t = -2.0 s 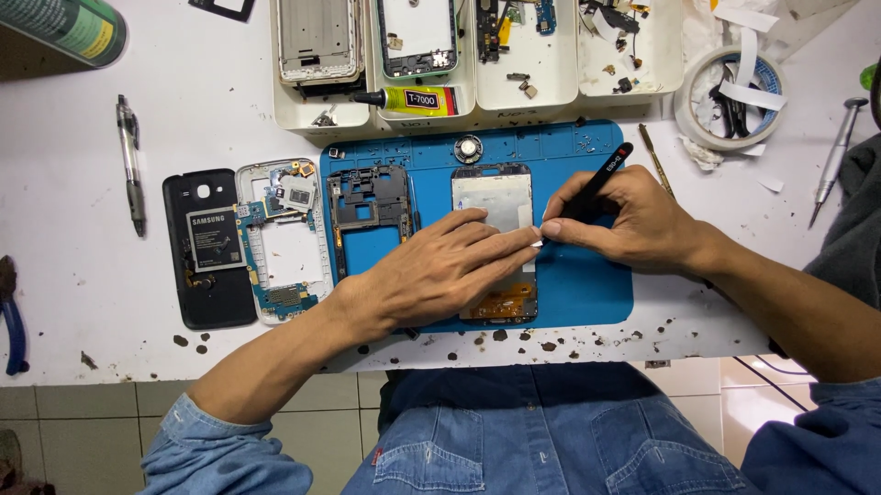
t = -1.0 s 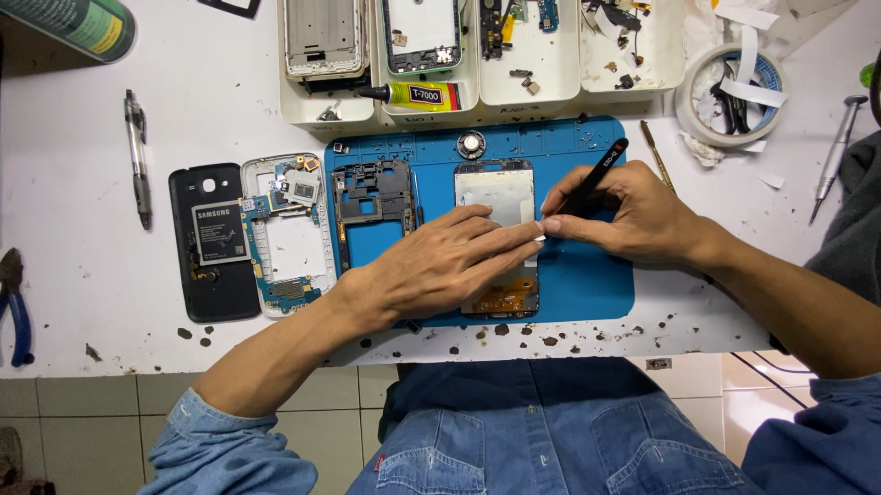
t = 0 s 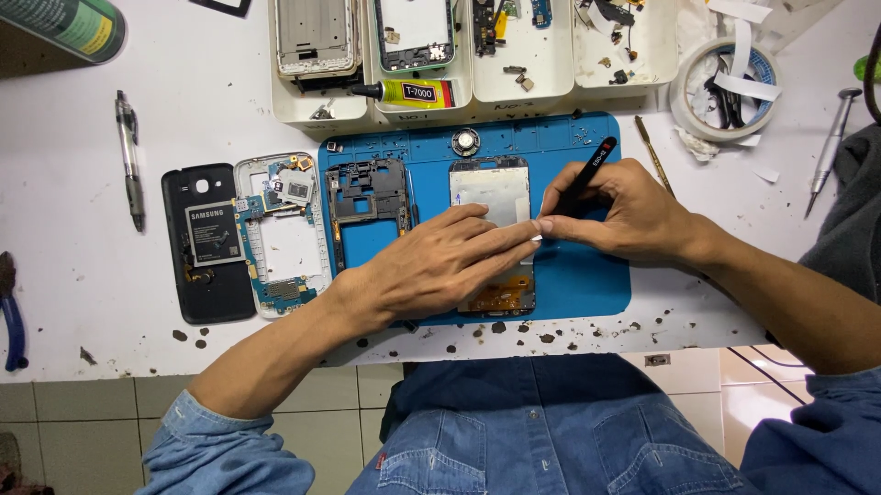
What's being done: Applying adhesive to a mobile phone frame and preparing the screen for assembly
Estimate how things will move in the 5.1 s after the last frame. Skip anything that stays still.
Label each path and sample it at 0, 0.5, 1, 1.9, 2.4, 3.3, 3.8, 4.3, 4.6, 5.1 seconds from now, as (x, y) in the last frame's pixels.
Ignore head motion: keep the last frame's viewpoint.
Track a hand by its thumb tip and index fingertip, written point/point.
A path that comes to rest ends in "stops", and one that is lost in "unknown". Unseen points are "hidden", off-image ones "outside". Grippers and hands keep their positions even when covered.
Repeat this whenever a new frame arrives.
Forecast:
black tweezers: (581, 182) (579, 183) (579, 186) (588, 169) (586, 166) (600, 173) (598, 179) (595, 183) (597, 182) (762, 86)
white tape backing strip: (531, 235) (530, 235) (532, 236) (499, 244) (461, 194) (487, 217) (492, 215) (493, 215) (498, 219) (606, 117)
left hand: (496, 258)/(533, 245) (495, 256)/(532, 243) (494, 255)/(531, 244) (492, 237)/(522, 214) (455, 188)/(475, 158) (482, 211)/(506, 178) (483, 214)/(505, 176) (487, 216)/(508, 174) (488, 220)/(513, 176) (457, 184)/(447, 108)
right hand: (542, 227)/(539, 212) (543, 228)/(540, 214) (544, 229)/(540, 217) (553, 200)/(547, 191) (550, 201)/(546, 190) (576, 185)/(559, 185) (579, 189)/(564, 173) (575, 195)/(566, 173) (576, 189)/(568, 169) (718, 89)/(725, 78)

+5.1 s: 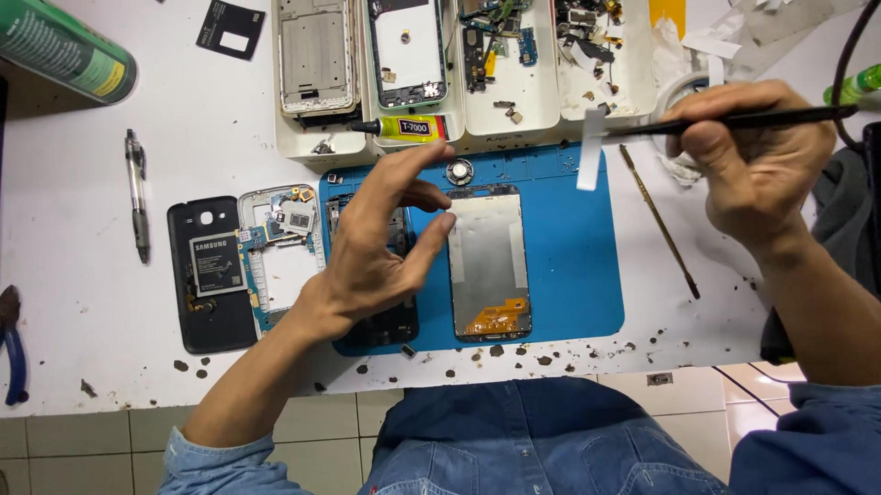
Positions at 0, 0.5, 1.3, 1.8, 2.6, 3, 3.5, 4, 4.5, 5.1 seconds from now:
black tweezers: (730, 121) (819, 76) (756, 70) (672, 127) (570, 215) (564, 211) (566, 218) (588, 239) stops
white tape backing strip: (589, 150) (719, 86) hidden hidden hidden hidden hidden hidden hidden hidden
left hand: (450, 215)/(439, 147) (443, 209)/(437, 151) (335, 152)/(328, 116) (330, 171)/(317, 186) (379, 184)/(370, 198) (380, 184)/(373, 191) (429, 214)/(416, 183) (428, 269)/(428, 267) (362, 159)/(362, 132) (376, 138)/(374, 119)
right hand: (691, 125)/(696, 114) (782, 70)/(790, 57) (738, 51)/(740, 48) (634, 165)/(641, 135) (565, 233)/(553, 188) (562, 239)/(555, 192) (558, 240)/(554, 190) (572, 197)/(578, 158) (568, 108)/(570, 80) (533, 130)/(530, 103)

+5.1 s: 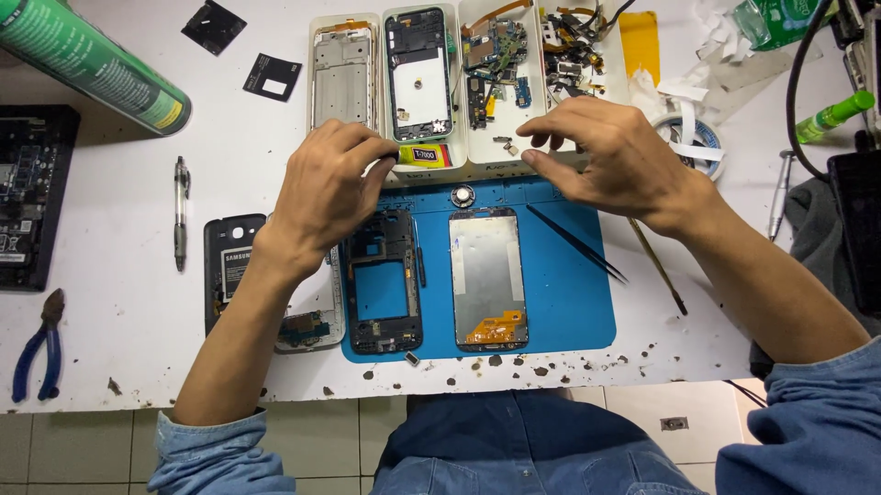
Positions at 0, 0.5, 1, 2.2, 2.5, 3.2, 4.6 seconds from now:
yellow T-7000 glue tube: (423, 155) (484, 167) (502, 193) (510, 174) (512, 178) (523, 186) (528, 157)
black glue cap: (391, 157) (453, 168) (447, 188) (447, 194) (454, 199) (462, 212) (423, 192)
left hand: (393, 164)/(391, 148) (452, 178)/(450, 165) (445, 188)/(455, 178) (441, 199)/(440, 212) (458, 207)/(456, 199) (475, 230)/(470, 209) (423, 193)/(434, 187)
right hand: (527, 157)/(525, 134) (502, 204)/(491, 128) (502, 214)/(482, 183) (539, 156)/(512, 157) (538, 156)/(523, 173) (541, 161)/(507, 185) (531, 141)/(503, 149)

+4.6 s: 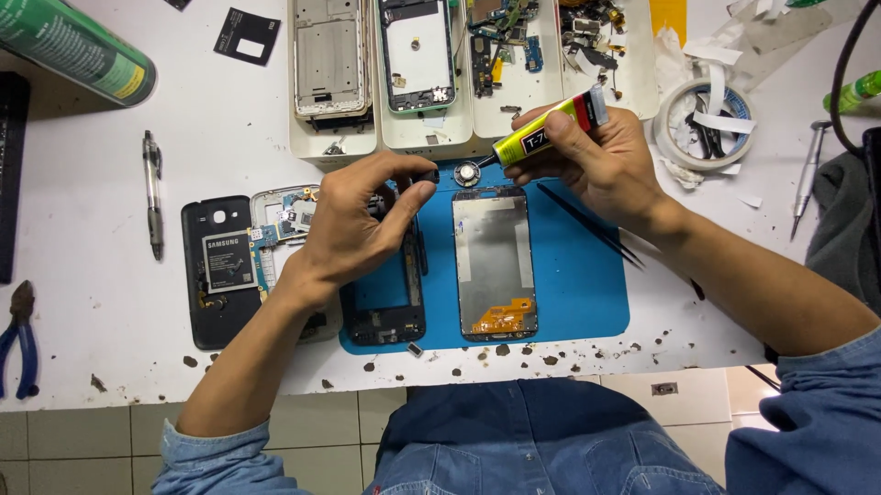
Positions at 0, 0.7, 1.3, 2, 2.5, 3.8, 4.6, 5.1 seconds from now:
yellow T-7000 glue tube: (545, 132) (514, 170) (506, 177) (505, 178) (505, 178) (506, 174) stops
black glue cap: (428, 176) (447, 257) (465, 286) stops
left hand: (426, 175)/(438, 168) (448, 265)/(455, 248) (464, 293)/(453, 286) (466, 294)/(457, 283) stops
right hand: (550, 114)/(516, 123) (493, 173)/(488, 166) (490, 180)/(478, 165) (489, 180)/(477, 166) (488, 178)/(476, 165) (488, 177)/(478, 164) (490, 171)/(479, 163) (492, 167)/(484, 165)

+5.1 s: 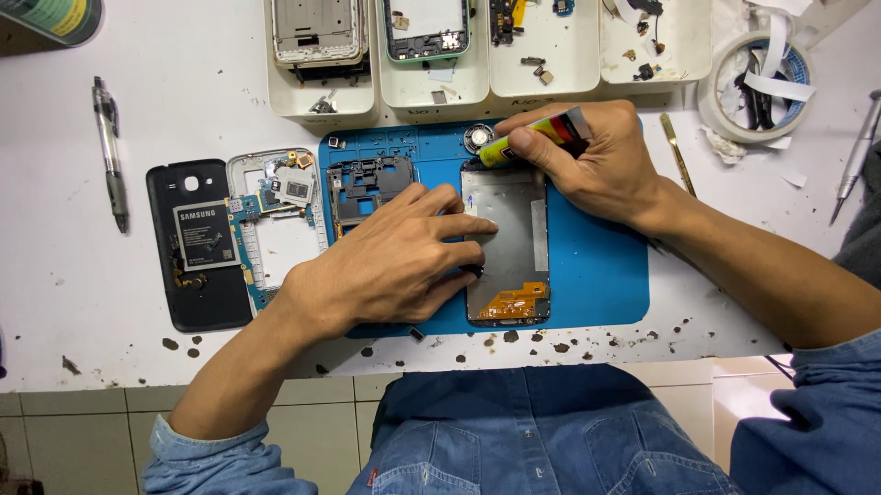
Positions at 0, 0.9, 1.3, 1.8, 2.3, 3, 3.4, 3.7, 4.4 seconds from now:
yellow T-7000 glue tube: (531, 139) (526, 144) (527, 143) (526, 144) (522, 153) stops
right hand: (512, 136)/(501, 131) (506, 140)/(492, 137) (509, 137)/(496, 133) (507, 140)/(495, 134) (502, 153)/(489, 141) (497, 159)/(487, 148) (499, 156)/(487, 142) (499, 155)/(487, 141) (505, 146)/(493, 141)

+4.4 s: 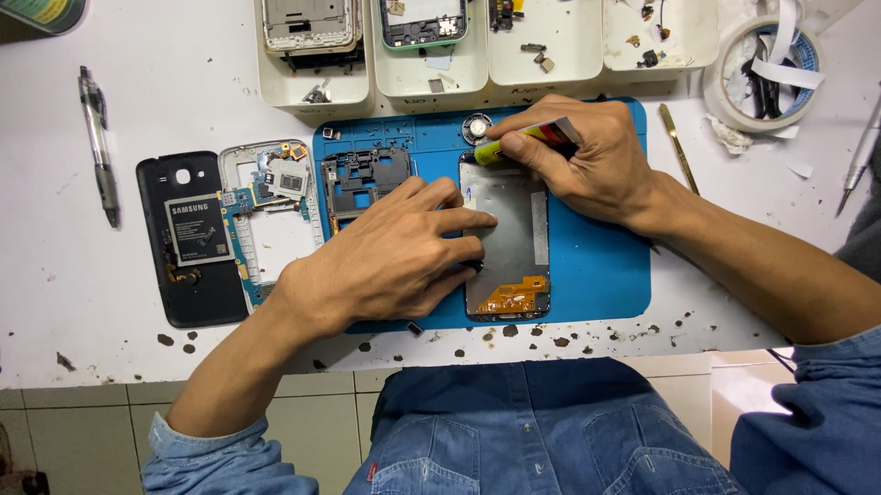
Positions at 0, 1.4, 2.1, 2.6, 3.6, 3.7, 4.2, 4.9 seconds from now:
yellow T-7000 glue tube: (523, 142) (526, 136) (529, 135) (528, 132) (550, 105) (562, 96) (572, 108) (565, 116)
right hand: (505, 137)/(492, 131) (506, 131)/(493, 124) (509, 128)/(496, 124) (511, 126)/(498, 120) (532, 100)/(517, 101) (544, 92)/(523, 97) (553, 106)/(539, 107) (545, 117)/(533, 116)

